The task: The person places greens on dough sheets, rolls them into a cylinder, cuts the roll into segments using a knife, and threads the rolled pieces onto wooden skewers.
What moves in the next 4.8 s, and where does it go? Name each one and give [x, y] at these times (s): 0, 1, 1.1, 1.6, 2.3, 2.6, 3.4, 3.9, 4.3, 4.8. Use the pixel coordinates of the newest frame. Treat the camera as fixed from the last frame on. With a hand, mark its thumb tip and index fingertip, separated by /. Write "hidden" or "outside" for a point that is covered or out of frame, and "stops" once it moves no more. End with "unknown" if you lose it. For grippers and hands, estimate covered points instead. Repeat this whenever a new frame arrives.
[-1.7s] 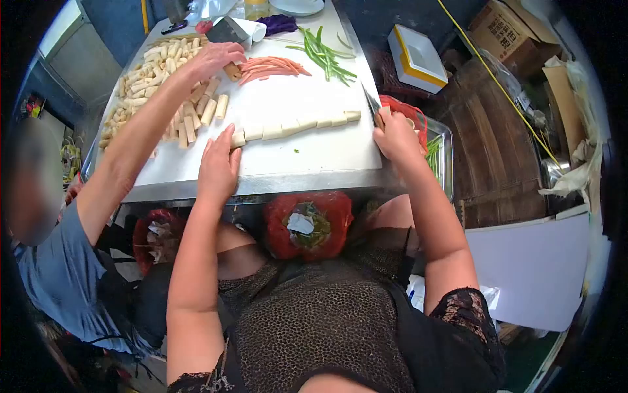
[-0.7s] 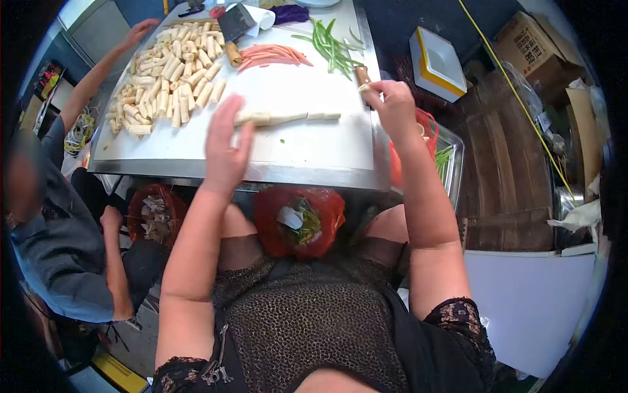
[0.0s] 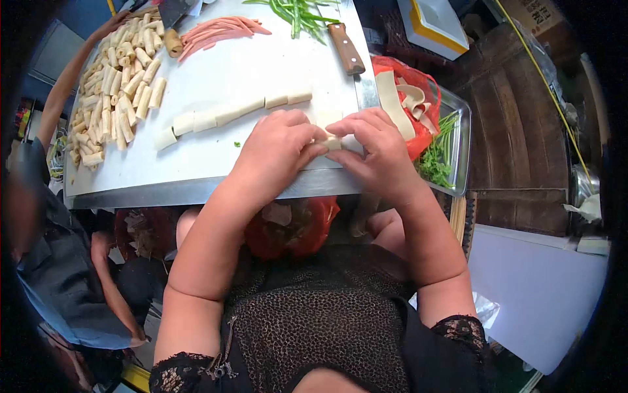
pale roll segment with greens: [332, 143] [334, 146] [335, 149] [331, 161] [335, 132] [349, 156] [327, 136] [322, 159] stops
wooden skewer: hidden hidden hidden hidden hidden hidden hidden [479, 210] [359, 201] [346, 193]
left hand: [320, 148]/[319, 137] [323, 155]/[322, 144] [323, 156]/[320, 144] [329, 170]/[326, 152] [322, 146]/[327, 123] [334, 156]/[351, 141] [323, 146]/[321, 138] [318, 169]/[315, 160] [316, 167]/[309, 160] [315, 167]/[307, 161]
right hand: [337, 148]/[337, 131] [338, 156]/[340, 137] [336, 161]/[338, 139] [345, 165]/[347, 156] [345, 143]/[343, 129] [352, 145]/[340, 144] [447, 235]/[447, 235] [473, 226]/[470, 227] [380, 243]/[379, 223] [368, 235]/[366, 214]

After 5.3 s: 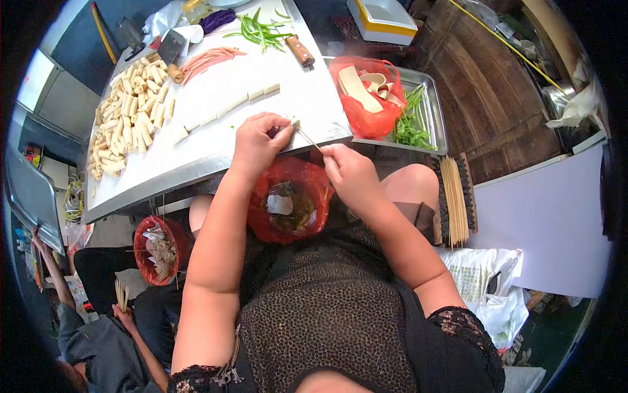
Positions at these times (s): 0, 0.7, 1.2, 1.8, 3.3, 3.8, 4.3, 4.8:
pale roll segment with greens: [294, 124] [304, 80] stops
pale roll segment with greens: [272, 88] [271, 87] [270, 86] [274, 102] [283, 123] [280, 131] [279, 120] [278, 128]
wooden skewer: [310, 140] [311, 84] [315, 84] stops
left hand: [289, 128]/[285, 124] [280, 77]/[278, 61] [234, 92]/[234, 81] [272, 111]/[272, 104] [279, 131]/[273, 126] [280, 137]/[275, 127] [280, 125]/[273, 117] [281, 130]/[271, 121]
right hand: [325, 157]/[324, 149] [317, 86]/[318, 84] [274, 81]/[276, 78] [289, 117]/[282, 115] [287, 127]/[289, 118] [291, 131]/[289, 124] [290, 123]/[289, 113] [291, 127]/[289, 123]

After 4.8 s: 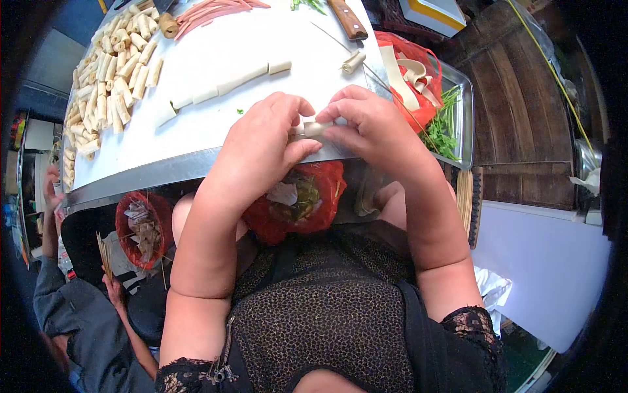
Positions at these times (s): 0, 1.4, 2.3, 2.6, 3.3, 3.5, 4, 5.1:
pale roll segment with greens: [353, 62] [359, 73] [369, 137] [369, 137] [374, 133] [376, 142] [348, 97] [339, 57]
pale roll segment with greens: [311, 129] [316, 89] [322, 75] [321, 76] [336, 79] [342, 86] [340, 87] [332, 51]
pale roll segment with greens: [280, 67] [280, 67] [280, 67] [280, 67] [280, 67] [280, 67] [280, 67] [285, 36]
wooden skewer: [371, 72] [374, 81] [376, 139] [377, 141] [383, 136] [386, 147] [362, 107] [359, 72]
left hand: [315, 135]/[303, 117] [310, 100]/[304, 91] [319, 82]/[315, 74] [317, 82]/[313, 74] [330, 85]/[327, 73] [340, 92]/[338, 82] [336, 87]/[337, 78] [226, 65]/[223, 37]
right hand: [330, 130]/[327, 122] [391, 107]/[391, 93] [400, 173]/[399, 158] [400, 174]/[399, 160] [406, 172]/[405, 157] [402, 180]/[403, 165] [378, 131]/[377, 121] [295, 36]/[297, 24]

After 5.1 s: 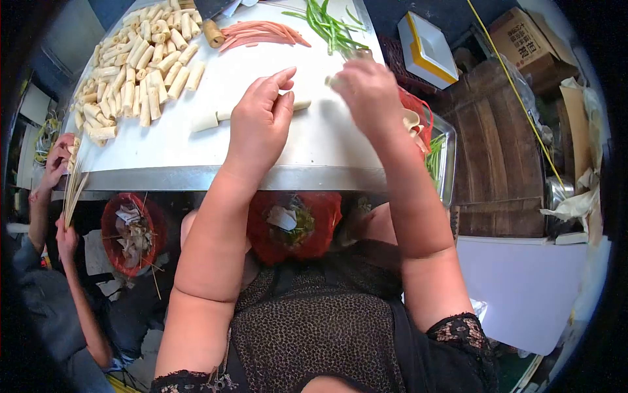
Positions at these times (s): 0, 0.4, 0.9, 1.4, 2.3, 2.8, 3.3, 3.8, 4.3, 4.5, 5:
pale roll segment with greens: [365, 106] [365, 94] [365, 94] [365, 94] [365, 94] [365, 94] [365, 94] [365, 94] [369, 109] [374, 167] [375, 187]
pale roll segment with greens: [360, 100] [360, 87] [360, 87] [360, 87] [360, 87] [360, 87] [360, 87] [360, 87] [363, 102] [370, 159] [369, 179]
pale roll segment with greens: [333, 82] [332, 120] [333, 154] [332, 154] [332, 158] [338, 148] [330, 127] [340, 109] [342, 132] stops
wooden skewer: [380, 122] [380, 112] [380, 112] [380, 112] [380, 112] [380, 112] [380, 112] [380, 112] [380, 120] [384, 172] [384, 191]
left hand: [290, 95]/[293, 69] [324, 126]/[327, 112] [326, 168]/[326, 152] [324, 158]/[320, 151] [326, 168]/[322, 157] [329, 155]/[329, 140] [325, 137]/[328, 114] [342, 122]/[341, 119] [339, 136]/[336, 129] [337, 133]/[333, 124] [340, 130]/[333, 121]
right hand: [340, 83]/[345, 74] [341, 149]/[337, 139] [342, 161]/[339, 140] [342, 160]/[342, 152] [344, 166]/[342, 158] [344, 154]/[343, 140] [342, 136]/[340, 128] [347, 120]/[337, 100] [393, 143]/[391, 132] [398, 200]/[396, 182] [400, 217]/[397, 202]

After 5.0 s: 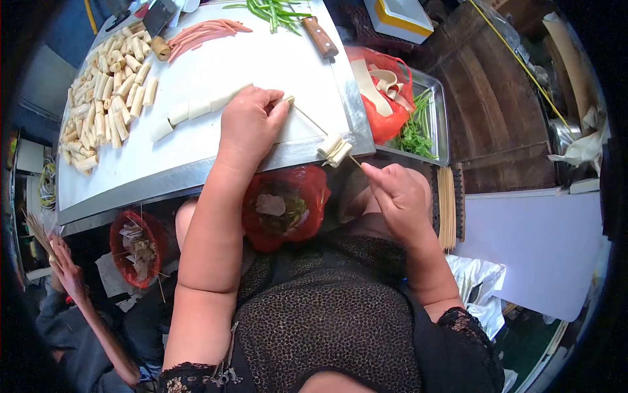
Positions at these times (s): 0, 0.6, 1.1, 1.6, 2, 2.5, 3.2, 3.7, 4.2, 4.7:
pale roll segment with greens: [339, 154] [330, 141] [303, 117] [310, 67] stops
pale roll segment with greens: [330, 146] [322, 134] [295, 110] [304, 61] stops
pale roll segment with greens: [289, 99] [288, 98] [288, 101] [295, 55] stops
pale roll segment with greens: [241, 90] [241, 90] [241, 90] [241, 90] [241, 77] [258, 90] [269, 124] [271, 134] [273, 132] [274, 141]
wooden skewer: [350, 157] [342, 145] [315, 121] [320, 73] [326, 75] [334, 77] stops
left hand: [286, 103]/[278, 96] [285, 105]/[282, 94] [282, 102]/[281, 95] [202, 78]/[191, 54] [195, 81]/[185, 57] [233, 91]/[234, 71] [265, 137]/[262, 126] [270, 152]/[264, 142] [267, 143]/[262, 134] [275, 150]/[267, 138]
right hand: [373, 183]/[364, 166] [365, 168]/[356, 151] [338, 141]/[327, 128] [318, 78]/[314, 66] [244, 83]/[243, 73] [281, 115]/[274, 108] [281, 134]/[268, 108] [290, 146]/[281, 130] [284, 137]/[282, 126] [290, 147]/[291, 141]

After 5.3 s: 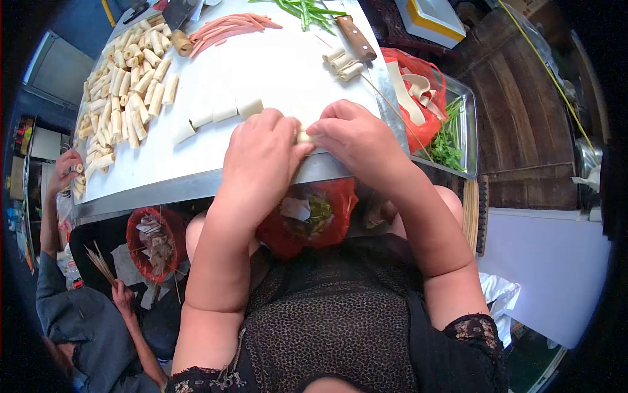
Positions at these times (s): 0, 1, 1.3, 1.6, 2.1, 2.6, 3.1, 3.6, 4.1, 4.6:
pale roll segment with greens: [350, 72] [350, 72] [350, 72] [350, 72] [359, 95] [363, 157] [364, 158] [354, 152] [338, 126] [300, 221]
pale roll segment with greens: [342, 63] [342, 63] [342, 63] [342, 63] [350, 88] [352, 149] [354, 150] [345, 142] [327, 116] [290, 211]
pale roll segment with greens: [335, 55] [335, 55] [335, 55] [335, 55] [342, 77] [341, 139] [342, 140] [333, 132] [315, 107] [280, 200]
pale roll segment with greens: [305, 137] [304, 121] [293, 107] [298, 103] [304, 113] [305, 104] [305, 105] [305, 103] [303, 104] [275, 224]
wooden skewer: [372, 84] [372, 84] [372, 84] [372, 84] [373, 104] [373, 165] [374, 164] [367, 156] [353, 137] [316, 253]
left hand: [305, 143]/[298, 128] [301, 135]/[297, 115] [289, 115]/[277, 87] [313, 115]/[317, 105] [303, 115]/[300, 105] [303, 107]/[295, 97] [304, 108]/[295, 99] [303, 109]/[300, 102] [296, 108]/[293, 93] [263, 204]/[287, 180]
right hand: [322, 144]/[318, 130] [318, 128]/[314, 116] [312, 113]/[304, 99] [317, 114]/[312, 96] [391, 131]/[390, 116] [395, 190]/[391, 175] [397, 189]/[393, 173] [385, 180]/[383, 167] [374, 164]/[371, 153] [463, 205]/[466, 193]

